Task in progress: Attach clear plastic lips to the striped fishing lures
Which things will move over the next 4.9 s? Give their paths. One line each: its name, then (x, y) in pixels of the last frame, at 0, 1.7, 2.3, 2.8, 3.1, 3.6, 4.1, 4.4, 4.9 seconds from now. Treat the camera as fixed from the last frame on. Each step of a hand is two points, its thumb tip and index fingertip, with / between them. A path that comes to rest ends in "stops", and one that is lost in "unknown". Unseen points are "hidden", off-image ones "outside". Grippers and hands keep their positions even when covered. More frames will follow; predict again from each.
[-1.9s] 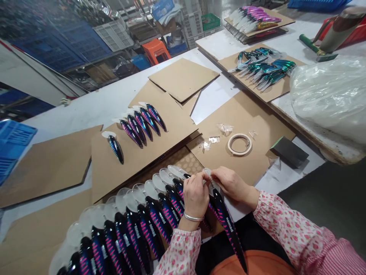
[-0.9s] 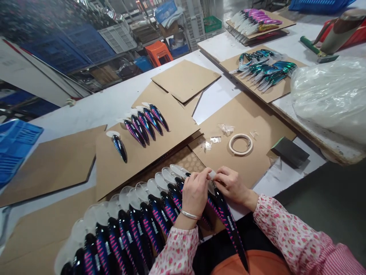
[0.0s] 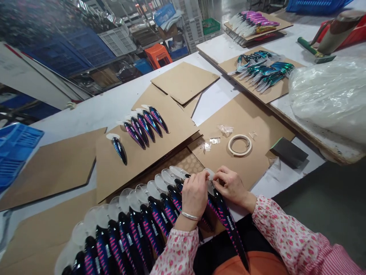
black lure with pink stripes and clear lip: (228, 220) (207, 220) (207, 225) (207, 229) (204, 235) (191, 236) (186, 244) (200, 244) (198, 250)
left hand: (207, 179)/(208, 178) (224, 228)/(211, 200) unknown
right hand: (215, 181)/(214, 183) (267, 175)/(269, 166) (272, 158)/(268, 159) (237, 162)/(230, 151) (223, 162)/(220, 164) (209, 225)/(213, 222) (209, 235)/(200, 225) (208, 228)/(203, 216) (200, 236)/(191, 231)

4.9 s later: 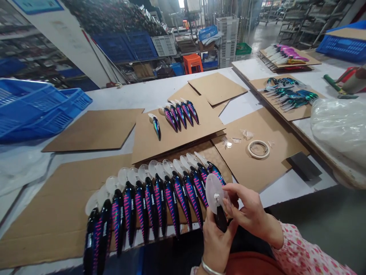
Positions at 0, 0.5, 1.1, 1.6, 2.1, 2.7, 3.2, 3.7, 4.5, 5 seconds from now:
black lure with pink stripes and clear lip: (220, 214) (218, 213) (225, 222) (218, 230) (216, 222) (217, 220) (210, 225) (211, 228) (213, 232) (214, 228)
left hand: (236, 217)/(222, 202) (230, 217)/(220, 211) (213, 224)/(212, 213) (215, 212)/(213, 205) (211, 214)/(205, 200) (211, 220)/(214, 215) (205, 224)/(206, 214) (211, 225)/(205, 212) (207, 224)/(206, 218) (206, 229)/(210, 219)
right hand: (227, 199)/(223, 192) (222, 204)/(219, 194) (227, 240)/(218, 224) (215, 252)/(214, 235) (205, 240)/(209, 228) (206, 233)/(211, 229) (201, 245)/(202, 236) unknown

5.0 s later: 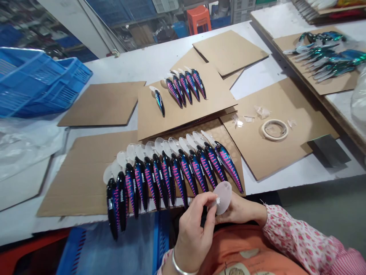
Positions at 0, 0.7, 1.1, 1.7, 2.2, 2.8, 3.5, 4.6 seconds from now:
black lure with pink stripes and clear lip: (219, 206) (219, 209) (219, 208) (218, 208) (218, 209) (217, 209) (216, 209) outside
left hand: (212, 208)/(215, 199) (213, 207)/(212, 200) (212, 209)/(216, 202) (212, 210)/(210, 200) (212, 210)/(211, 205) (212, 208)/(211, 205) (212, 207)/(213, 207) outside
right hand: (212, 227)/(212, 215) (211, 233)/(214, 219) (211, 229)/(213, 218) (211, 229)/(210, 217) (213, 233)/(214, 220) (211, 231)/(214, 219) (211, 230)/(213, 220) (200, 233)/(194, 222)

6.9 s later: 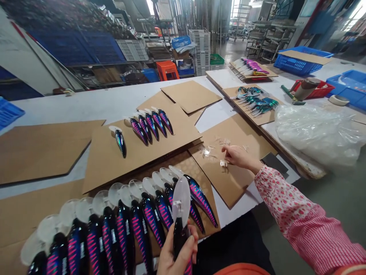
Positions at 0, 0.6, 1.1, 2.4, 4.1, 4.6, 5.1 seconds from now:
black lure with pink stripes and clear lip: (181, 229) (181, 241) (184, 248) (185, 259) (188, 270) (186, 271) (183, 271)
left hand: (192, 236)/(188, 224) (197, 231)/(191, 221) (195, 244)/(185, 234) outside/(163, 268) (179, 267)/(173, 249) (174, 268)/(173, 256) (171, 273)/(174, 261)
right hand: (227, 156)/(221, 153) (203, 226)/(198, 222) (194, 226)/(183, 220) outside/(181, 261) outside outside outside

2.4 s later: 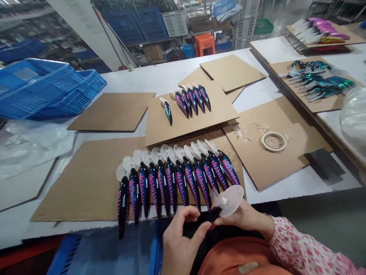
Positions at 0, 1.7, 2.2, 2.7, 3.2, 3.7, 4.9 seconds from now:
black lure with pink stripes and clear lip: (217, 212) (218, 221) (218, 220) (216, 219) (209, 218) (198, 236) (139, 273)
left hand: (208, 221)/(202, 211) (216, 215)/(211, 201) (211, 214)/(211, 206) (209, 216)/(213, 209) (207, 218)/(204, 206) (204, 257)/(190, 218) (102, 228)/(101, 224)
right hand: (214, 228)/(214, 212) (209, 244)/(212, 230) (211, 243)/(210, 232) (208, 241)/(211, 231) (208, 238)/(204, 228) (195, 255)/(187, 235) (199, 220)/(215, 230)

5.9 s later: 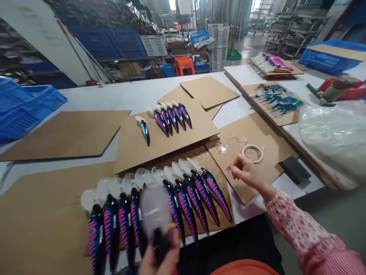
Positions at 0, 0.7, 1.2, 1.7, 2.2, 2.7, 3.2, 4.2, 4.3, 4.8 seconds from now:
black lure with pink stripes and clear lip: (132, 247) (204, 230) (201, 232) (201, 234) (201, 234) (199, 239) (198, 245) (198, 251) stops
right hand: (229, 166)/(233, 168) (211, 206)/(205, 205) (206, 215)/(203, 213) (205, 216)/(203, 211) (203, 224)/(198, 209) (201, 236)/(200, 201) (204, 249)/(204, 206) (191, 274)/(194, 262) outside/(195, 264) outside/(195, 270)

